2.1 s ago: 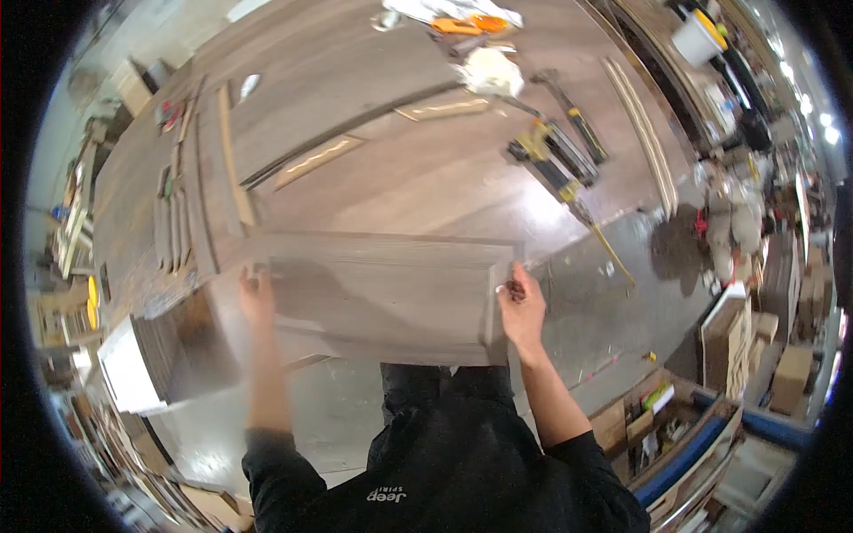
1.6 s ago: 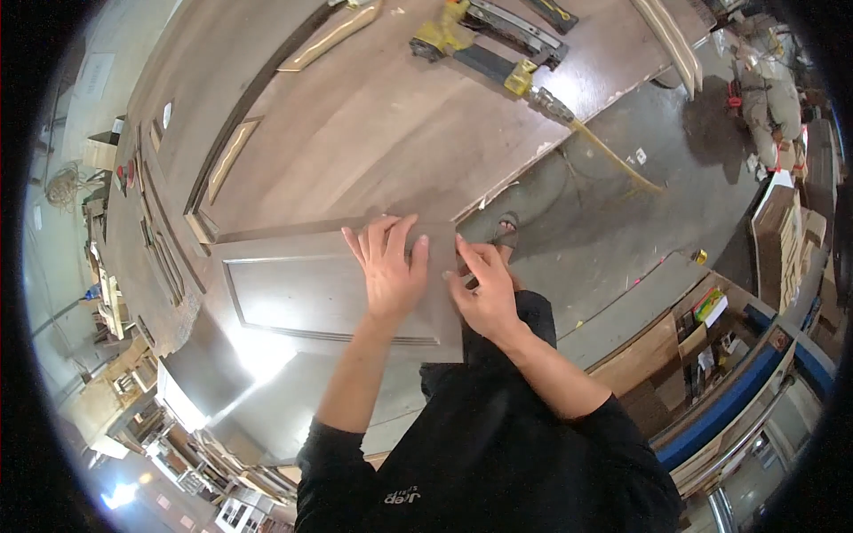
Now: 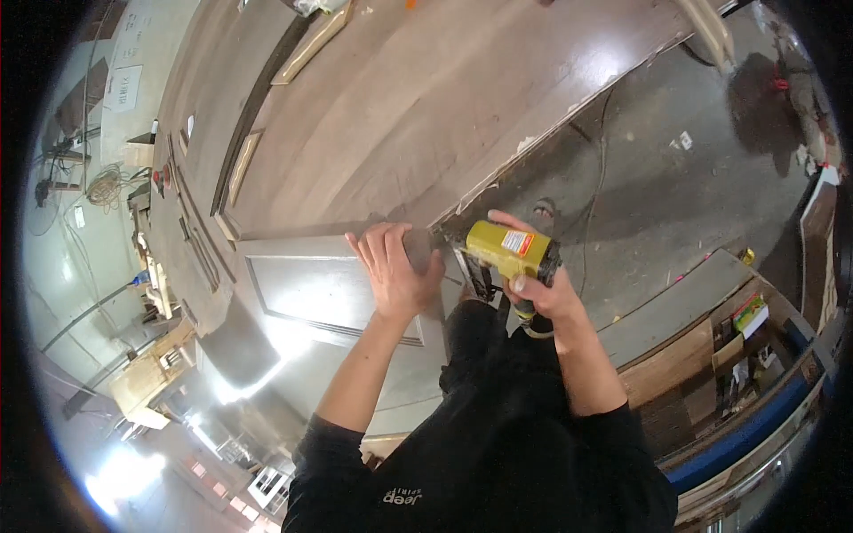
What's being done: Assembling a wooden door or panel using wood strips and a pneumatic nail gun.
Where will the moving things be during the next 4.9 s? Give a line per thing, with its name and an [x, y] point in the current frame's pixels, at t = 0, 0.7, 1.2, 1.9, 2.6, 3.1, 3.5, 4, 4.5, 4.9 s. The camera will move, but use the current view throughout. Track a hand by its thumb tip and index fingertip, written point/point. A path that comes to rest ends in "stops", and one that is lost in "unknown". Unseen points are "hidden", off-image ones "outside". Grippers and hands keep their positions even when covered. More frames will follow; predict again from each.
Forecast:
gray-brown wooden cabinet door: [327, 290] [329, 288] [329, 293] [341, 279] [369, 300] [354, 304] [328, 276] [328, 251] [336, 254] [328, 276]
yellow pneumatic nail gun: [507, 256] [494, 261] [520, 250] [456, 60] stops
left hand: [432, 254]/[406, 222] [424, 258]/[403, 225] [432, 252]/[408, 221] [423, 335]/[396, 333] [380, 378]/[362, 360] [359, 379]/[349, 371] [311, 343]/[296, 336] [297, 312]/[289, 311] [287, 316]/[276, 309] [389, 229]/[391, 204]
right hand: [509, 279]/[496, 214] [498, 286]/[479, 231] [519, 280]/[508, 212] [407, 185]/[394, 155] [421, 295]/[420, 291] [387, 315]/[392, 295] [390, 189]/[384, 151] [412, 181]/[415, 143] [419, 203]/[434, 165] [414, 248]/[454, 232]

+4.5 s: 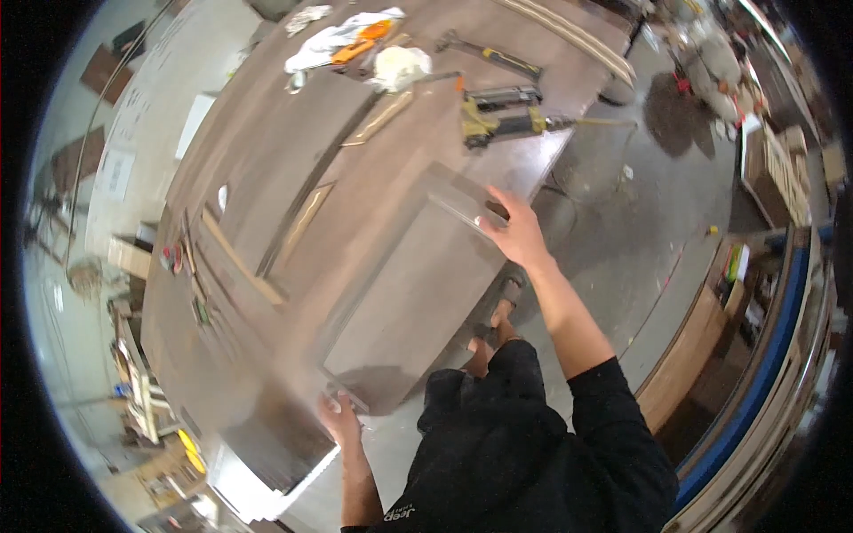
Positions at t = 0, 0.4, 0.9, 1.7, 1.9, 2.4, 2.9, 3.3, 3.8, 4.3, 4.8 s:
gray-brown wooden cabinet door: [413, 290] [424, 296] [430, 276] [428, 276] [428, 275] [433, 275] [433, 276] [436, 274] [437, 276] [419, 280] [412, 303]
yellow pneumatic nail gun: [498, 117] [498, 117] [498, 117] [492, 118] [510, 133] [554, 276] [538, 280] [538, 282] [537, 284] [579, 198] [517, 109]
left hand: [345, 386]/[327, 385] [471, 244]/[472, 221] [484, 229]/[484, 222] [501, 259]/[496, 224] [500, 260]/[496, 223] [493, 253]/[492, 220] [486, 251]/[488, 219] [487, 252]/[489, 220] [489, 255]/[490, 221] [497, 259]/[489, 217] [344, 391]/[319, 395]
right hand: [489, 221]/[497, 189] [490, 261]/[516, 240] [483, 263]/[509, 241] [483, 140]/[465, 107] [494, 161]/[512, 104] [562, 290]/[550, 254] [537, 298]/[528, 261] [534, 302]/[528, 263] [531, 305]/[527, 268] [566, 223]/[578, 167] [492, 136]/[476, 100]

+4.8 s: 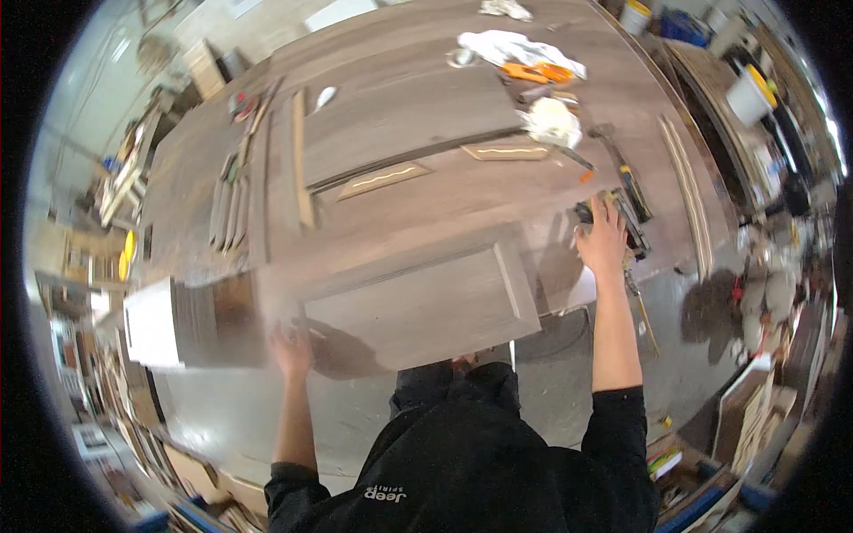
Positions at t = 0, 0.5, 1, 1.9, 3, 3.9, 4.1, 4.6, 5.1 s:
gray-brown wooden cabinet door: [411, 304] [428, 309] [442, 312] [473, 312] [470, 309] [487, 312] stops
yellow pneumatic nail gun: [610, 229] [610, 216] [610, 216] [610, 216] [609, 209] [597, 341] [597, 336] stops
left hand: [302, 329]/[278, 316] [333, 286]/[312, 276] [362, 251]/[344, 229] [531, 302]/[533, 294] [546, 325]/[542, 290] [531, 323]/[537, 291] stops
right hand: [577, 233]/[587, 197] [545, 296]/[563, 272] [546, 329]/[569, 310] [533, 335]/[557, 314] [589, 222]/[598, 198] [587, 358]/[581, 323] [590, 350]/[576, 316] stops

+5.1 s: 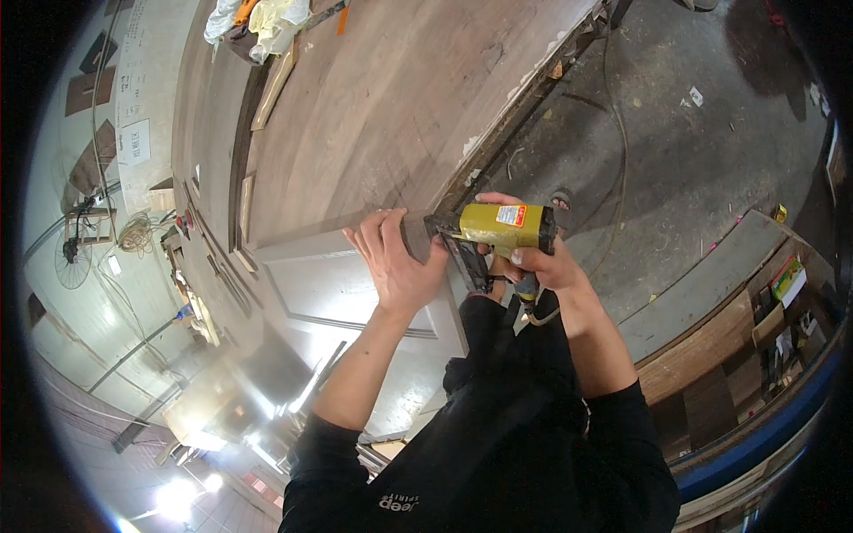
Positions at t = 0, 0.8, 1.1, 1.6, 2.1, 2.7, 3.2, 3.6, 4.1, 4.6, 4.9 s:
gray-brown wooden cabinet door: [341, 284] [338, 292] [359, 274] [357, 268] [383, 246] [338, 269] [278, 301] [274, 311] [278, 326] [270, 316] [272, 313]
yellow pneumatic nail gun: [501, 236] [427, 120] [379, 58] [373, 62] stops
left hand: [432, 240]/[401, 207] [424, 260]/[379, 236] [385, 330]/[356, 327] [396, 318]/[388, 300] [380, 335]/[390, 326] [276, 283]/[285, 279] [259, 360]/[263, 350] [252, 353]/[260, 352] [250, 359]/[262, 362] stops
right hand: [511, 255]/[484, 195] [462, 147]/[411, 57] [400, 84]/[350, 49] [382, 207]/[377, 186] [435, 192]/[423, 167] [456, 203]/[477, 153] [320, 140]/[357, 89] [296, 163]/[324, 127] [284, 192]/[309, 177] [279, 184]/[308, 175] [277, 187]/[312, 164]

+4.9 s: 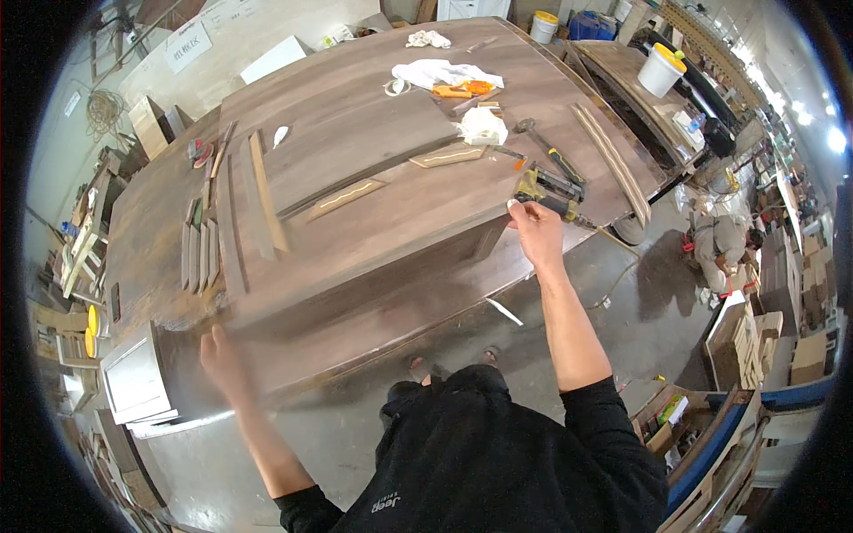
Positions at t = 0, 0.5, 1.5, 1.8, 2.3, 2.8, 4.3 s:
gray-brown wooden cabinet door: [373, 280] [372, 265] [407, 288] [407, 290] [410, 295] [409, 295] [413, 275]
left hand: [215, 323]/[224, 340] [268, 318]/[262, 314] [321, 369]/[306, 349] [323, 377]/[310, 358] [332, 384]/[314, 365] [330, 383]/[309, 362] [332, 370]/[316, 345]
right hand: [511, 204]/[512, 211] [493, 235]/[498, 225] [520, 283]/[516, 261] [526, 292]/[522, 267] [527, 298]/[525, 271] [529, 297]/[526, 268] [529, 278]/[520, 255]

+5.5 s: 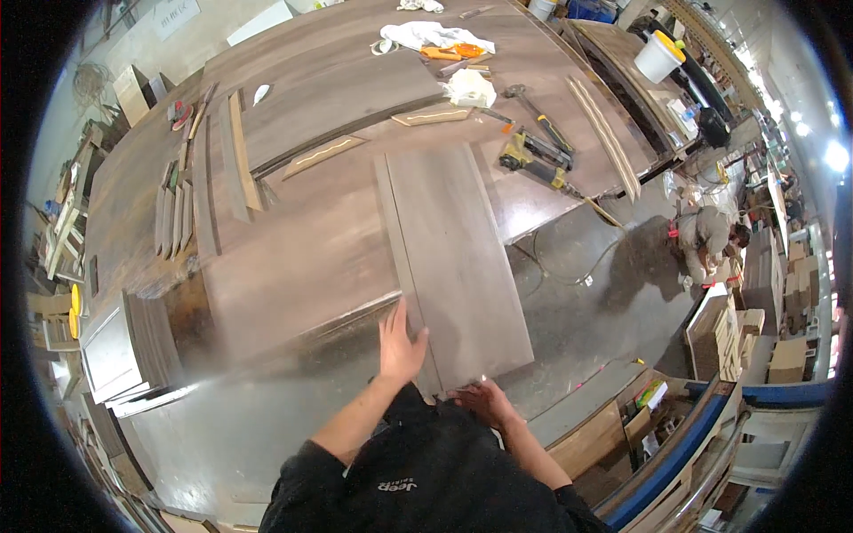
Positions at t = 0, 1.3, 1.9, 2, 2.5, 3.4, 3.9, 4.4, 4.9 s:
gray-brown wooden cabinet door: [450, 266] [365, 260] [375, 229] [373, 228] [376, 225] [379, 231] stops
yellow pneumatic nail gun: [536, 160] [536, 160] [536, 160] [536, 160] [536, 160] [524, 161] [537, 210] [533, 213] [533, 223]
left hand: [424, 327]/[400, 295] [268, 315]/[260, 302] [308, 329]/[288, 308] [301, 327]/[285, 305] [296, 325]/[282, 305] [466, 251]/[463, 224] [474, 249]/[472, 220] stops
right hand: [481, 376]/[464, 381] [488, 219]/[493, 208] [502, 229]/[493, 208] [502, 225]/[492, 206] [500, 225]/[493, 211] [521, 179]/[512, 134] [529, 216]/[518, 198] [525, 220]/[514, 199] [525, 232]/[512, 208]

